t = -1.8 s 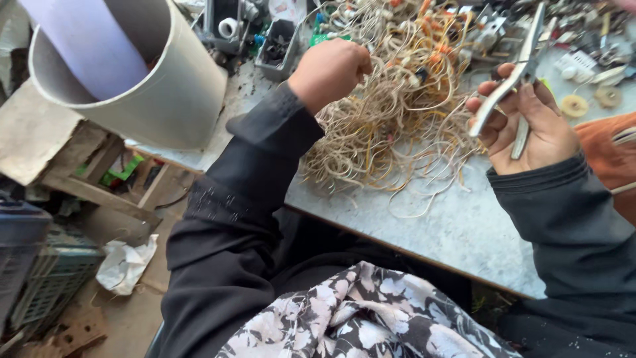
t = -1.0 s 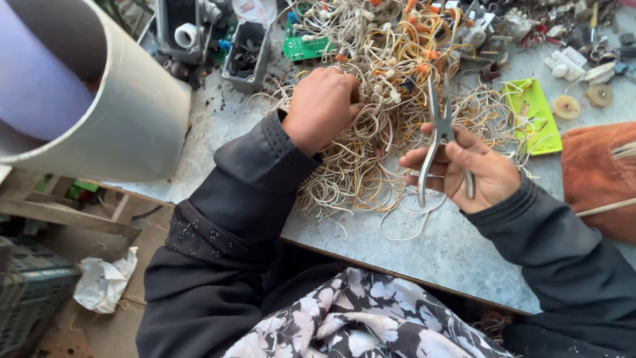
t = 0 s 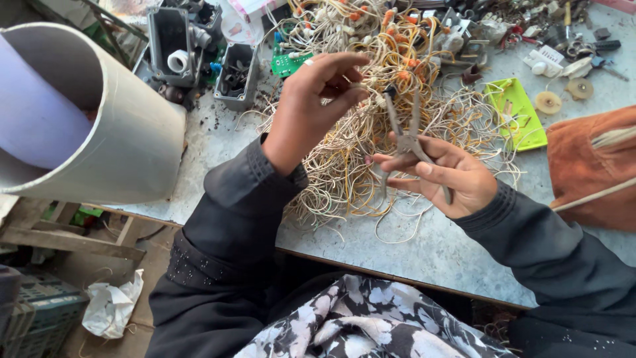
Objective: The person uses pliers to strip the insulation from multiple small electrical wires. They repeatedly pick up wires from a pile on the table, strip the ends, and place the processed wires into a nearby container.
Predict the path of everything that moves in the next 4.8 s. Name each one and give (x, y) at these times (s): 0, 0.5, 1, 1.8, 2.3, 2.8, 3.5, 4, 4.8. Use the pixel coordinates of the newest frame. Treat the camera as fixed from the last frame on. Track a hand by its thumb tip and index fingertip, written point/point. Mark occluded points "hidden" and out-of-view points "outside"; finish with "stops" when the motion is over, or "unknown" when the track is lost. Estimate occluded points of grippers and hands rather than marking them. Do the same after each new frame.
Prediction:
metal needle-nose pliers: (408, 144) (397, 134) (404, 133) (404, 138) (410, 140) (419, 134) (416, 140) (412, 140) (412, 137)
small white wire connector: (362, 87) (377, 93) (392, 119) (397, 130) (405, 135) (382, 106) (401, 119) (408, 133) (405, 135)
left hand: (362, 95)/(366, 63) (366, 98)/(372, 85) (382, 120)/(388, 111) (390, 133)/(395, 125) (398, 139)/(402, 131) (373, 109)/(382, 90) (390, 129)/(396, 105) (401, 138)/(401, 127) (398, 141)/(402, 128)
right hand: (423, 165)/(395, 138) (416, 161)/(396, 131) (421, 158)/(406, 128) (415, 156)/(402, 130) (412, 155)/(404, 165) (422, 155)/(405, 149) (417, 160)/(405, 137) (409, 165)/(405, 140) (406, 168)/(404, 136)

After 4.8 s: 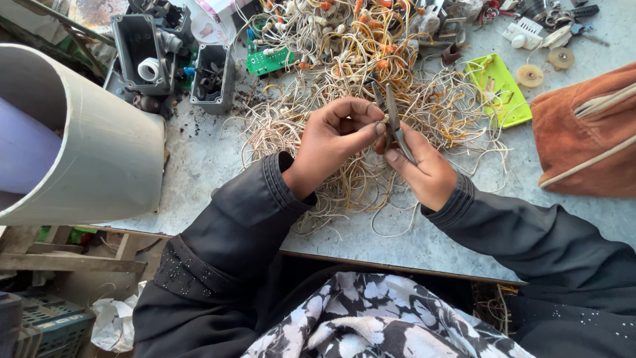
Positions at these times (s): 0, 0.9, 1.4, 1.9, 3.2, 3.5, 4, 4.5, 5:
metal needle-nose pliers: (393, 122) (399, 121) (404, 128) (404, 117) (399, 117) (448, 84) (413, 105) (412, 115) (413, 114)
small white wire connector: (384, 121) (386, 122) (391, 116) (393, 125) (385, 117) (351, 86) (382, 120) (391, 122) (389, 123)
left hand: (377, 129)/(380, 115) (377, 128)/(381, 114) (385, 124)/(381, 109) (385, 123)/(389, 120) (378, 123)/(378, 111) (352, 92)/(358, 79) (382, 129)/(386, 111) (385, 125)/(391, 112) (363, 129)/(392, 111)
right hand: (389, 155)/(385, 122) (390, 146)/(389, 138) (393, 141)/(402, 119) (404, 134)/(419, 109) (397, 145)/(394, 117) (423, 115)/(432, 95) (396, 132)/(397, 122) stops

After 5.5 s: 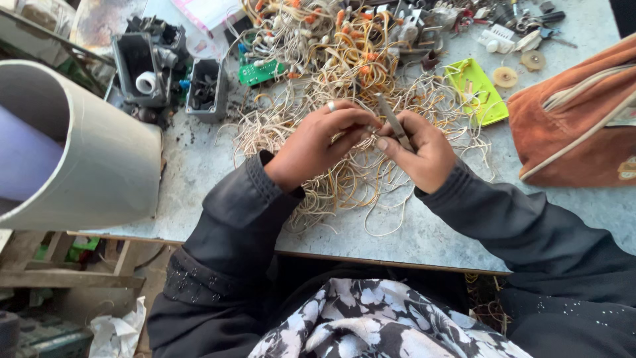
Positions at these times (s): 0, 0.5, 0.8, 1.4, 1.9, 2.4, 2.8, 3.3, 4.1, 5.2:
metal needle-nose pliers: (396, 125) (384, 143) (394, 146) (404, 112) (474, 73) (495, 61) (410, 129) (400, 129) (402, 124) (396, 132)
small white wire connector: (371, 130) (331, 100) (305, 82) hidden hidden hidden hidden hidden hidden hidden
small white wire connector: hidden hidden hidden hidden hidden hidden (366, 83) (364, 79) (388, 117) (385, 124)
left hand: (366, 136)/(376, 122) (332, 81)/(341, 59) (300, 88)/(310, 72) (22, 100)/outside (341, 122)/(360, 108) (352, 113)/(350, 104) (366, 96)/(365, 70) (356, 87)/(360, 70) (376, 117)/(384, 108) (380, 126)/(394, 111)
right hand: (381, 143)/(385, 137) (371, 157)/(377, 154) (380, 154)/(387, 148) (389, 124)/(393, 117) (449, 82)/(456, 79) (477, 66)/(471, 50) (429, 148)/(380, 129) (403, 172)/(378, 130) (393, 175)/(396, 124) (391, 167)/(391, 119)

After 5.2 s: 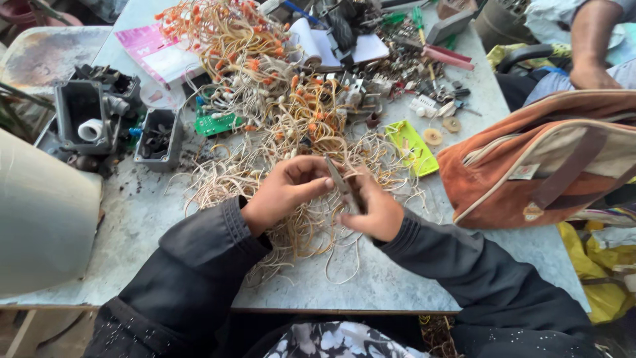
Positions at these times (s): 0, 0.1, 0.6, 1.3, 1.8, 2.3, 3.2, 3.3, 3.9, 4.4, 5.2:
metal needle-nose pliers: (343, 188) (342, 184) (346, 175) (353, 168) (347, 172) (346, 177) (339, 177) (339, 178) (345, 182) (340, 183) (350, 184)
small white wire connector: (333, 181) (331, 179) (335, 176) (329, 168) (332, 168) (334, 171) (331, 173) (331, 173) (337, 178) stops
left hand: (329, 183)/(340, 171) (327, 181)/(336, 166) (325, 178)/(329, 160) (323, 173)/(331, 159) (323, 172)/(330, 163) (329, 176)/(327, 173) (327, 178)/(321, 175) (328, 179)/(322, 175) (331, 184)/(325, 180) stops
right hand: (340, 219)/(338, 176) (341, 210)/(343, 182) (342, 187)/(346, 173) (351, 182)/(348, 183) (344, 191)/(342, 177) (346, 193)/(344, 170) (339, 206)/(331, 176) (338, 207)/(332, 175) (332, 210)/(336, 193) (339, 200)/(331, 194) (342, 201)/(338, 206)

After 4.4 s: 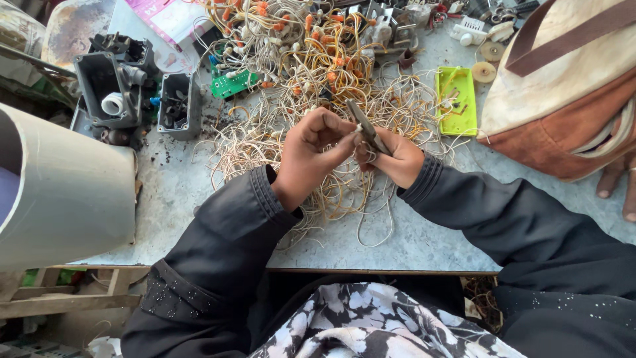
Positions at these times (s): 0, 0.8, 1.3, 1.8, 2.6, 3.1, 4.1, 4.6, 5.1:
metal needle-nose pliers: (368, 131) (378, 132) (389, 116) (386, 121) (389, 131) (387, 152) (389, 121) (393, 123) (382, 128)
small white wire connector: (359, 128) (360, 130) (357, 128) (362, 138) (366, 141) (362, 141) hidden hidden hidden
left hand: (353, 140)/(347, 129) (352, 137)/(350, 129) (354, 134)/(359, 119) (361, 146)/(362, 130) (357, 146)/(366, 130) (359, 147)/(362, 135) (106, 157)/(79, 143) (182, 147)/(166, 128) (305, 116)/(303, 101)
right hand: (367, 151)/(358, 144) (369, 152)/(366, 158) (371, 148)/(363, 129) (363, 149)/(372, 143) (374, 154)/(376, 165) (372, 167)/(373, 168) (368, 130)/(370, 132) (369, 137)/(369, 138) (364, 152)/(379, 137)

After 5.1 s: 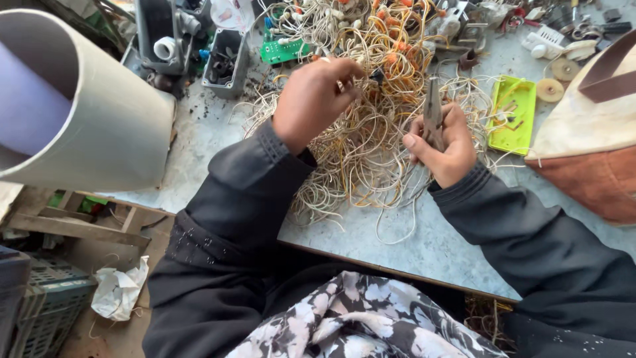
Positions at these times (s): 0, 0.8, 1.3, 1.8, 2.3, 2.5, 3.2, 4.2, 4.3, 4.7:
metal needle-nose pliers: (433, 117) (390, 132) (402, 120) (408, 117) (409, 117) (409, 122) (405, 125) (409, 127) (409, 131) (417, 130)
small white wire connector: hidden (372, 73) (394, 87) (401, 101) (402, 105) (405, 108) (401, 112) (403, 111) (405, 116) (412, 121)
left hand: (358, 90)/(359, 75) (371, 79)/(375, 62) (386, 93)/(387, 81) (393, 105)/(396, 94) (394, 112)/(397, 102) (396, 114)/(399, 106) (393, 119)/(395, 110) (396, 120)/(399, 108) (397, 123)/(400, 110) (404, 128)/(408, 114)
right hand: (410, 139)/(428, 126) (413, 152)/(402, 144) (421, 141)/(409, 134) (424, 139)/(413, 128) (420, 140)/(404, 130) (416, 142)/(387, 139) (410, 151)/(384, 141) (411, 145)/(393, 148) (409, 144)/(394, 155) (400, 152)/(408, 160)

